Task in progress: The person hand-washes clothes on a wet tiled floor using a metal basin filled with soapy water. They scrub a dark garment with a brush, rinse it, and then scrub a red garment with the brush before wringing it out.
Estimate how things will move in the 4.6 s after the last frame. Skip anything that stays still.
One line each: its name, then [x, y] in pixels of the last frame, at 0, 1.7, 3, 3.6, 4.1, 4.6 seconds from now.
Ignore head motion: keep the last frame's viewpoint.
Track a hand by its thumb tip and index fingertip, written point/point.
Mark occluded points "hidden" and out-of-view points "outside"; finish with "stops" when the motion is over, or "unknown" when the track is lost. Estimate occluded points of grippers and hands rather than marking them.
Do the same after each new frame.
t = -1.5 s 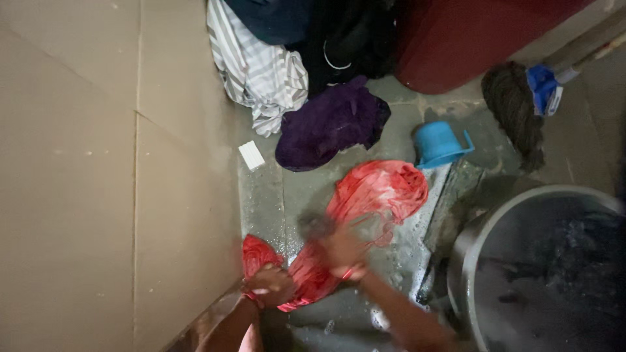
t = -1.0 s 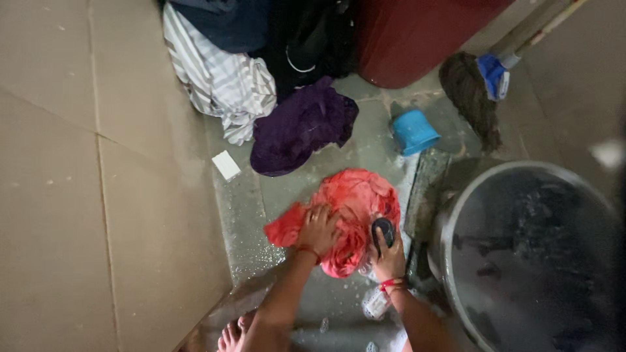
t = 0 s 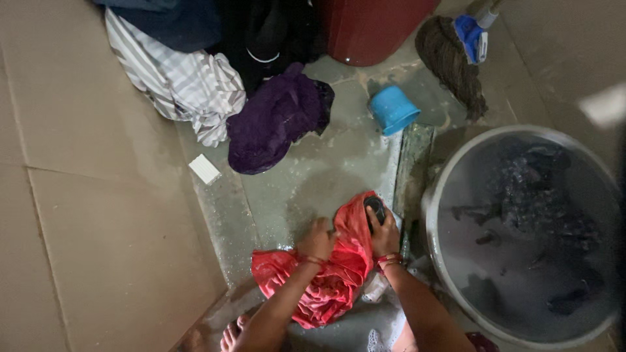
red garment: [328, 272] [293, 253] [299, 296] [311, 310] [330, 192] [314, 206]
black scrub brush: [375, 210] [350, 177] outside stops
left hand: [338, 232]/[331, 224] [282, 277]/[277, 267] [267, 267]/[263, 251] [271, 275]/[265, 254] [313, 283]/[307, 275] [295, 276]/[293, 269]
right hand: [369, 224]/[369, 206] [352, 181]/[365, 174] [320, 310]/[326, 283] [341, 268]/[337, 264] [455, 208]/[456, 203] [376, 250]/[372, 227]

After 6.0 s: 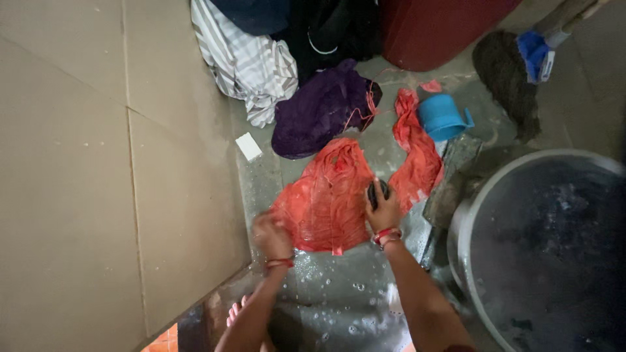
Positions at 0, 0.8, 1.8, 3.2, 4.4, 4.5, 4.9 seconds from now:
red garment: [337, 196] [357, 209] [351, 213] [318, 217] [352, 211] stops
black scrub brush: [378, 194] [310, 226] [310, 245] [396, 160] [424, 215] stops
left hand: [284, 223]/[280, 216] [319, 290]/[322, 283] [322, 283]/[319, 277] [318, 255]/[317, 246] [339, 167]/[335, 161] [338, 169]/[329, 158] [360, 162]/[356, 162]
right hand: [365, 196]/[373, 176] [325, 236]/[317, 223] [320, 241]/[317, 232] [379, 177]/[383, 162] [396, 220]/[413, 206] stops

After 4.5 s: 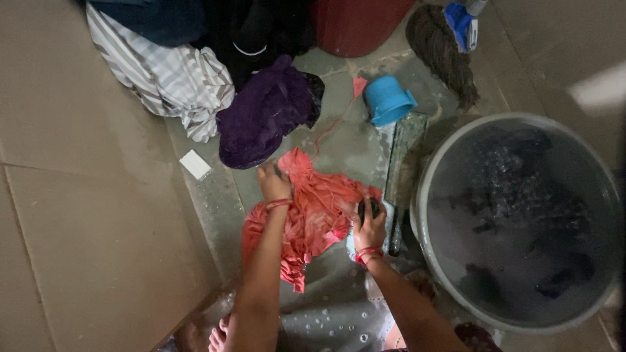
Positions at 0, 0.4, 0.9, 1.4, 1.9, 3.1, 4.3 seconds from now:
red garment: [311, 210] [312, 211] [306, 205] [306, 204] [291, 219] [296, 246] [293, 235]
black scrub brush: [369, 210] [368, 210] [368, 209] [369, 207] [319, 196] [329, 180] [304, 257]
left hand: [288, 170]/[277, 160] [311, 158]/[307, 159] [271, 156]/[269, 157] [279, 165]/[270, 157] [297, 244]/[299, 221] [307, 294]/[316, 279] [309, 295]/[317, 277]
right hand: [353, 211]/[367, 194] [354, 210]/[367, 193] [353, 211]/[367, 193] [352, 210]/[368, 192] [319, 209]/[319, 191] [321, 197]/[315, 182] [315, 213]/[312, 203]

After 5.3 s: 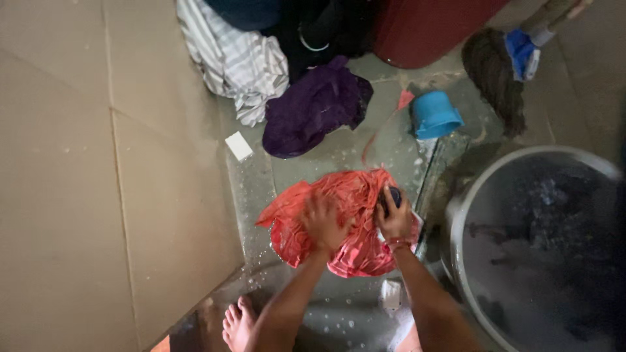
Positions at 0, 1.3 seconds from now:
black scrub brush: [390, 199] [366, 298]
left hand: [355, 221]/[334, 193] [328, 214]/[323, 210]
right hand: [379, 207]/[386, 187] [359, 295]/[355, 273]

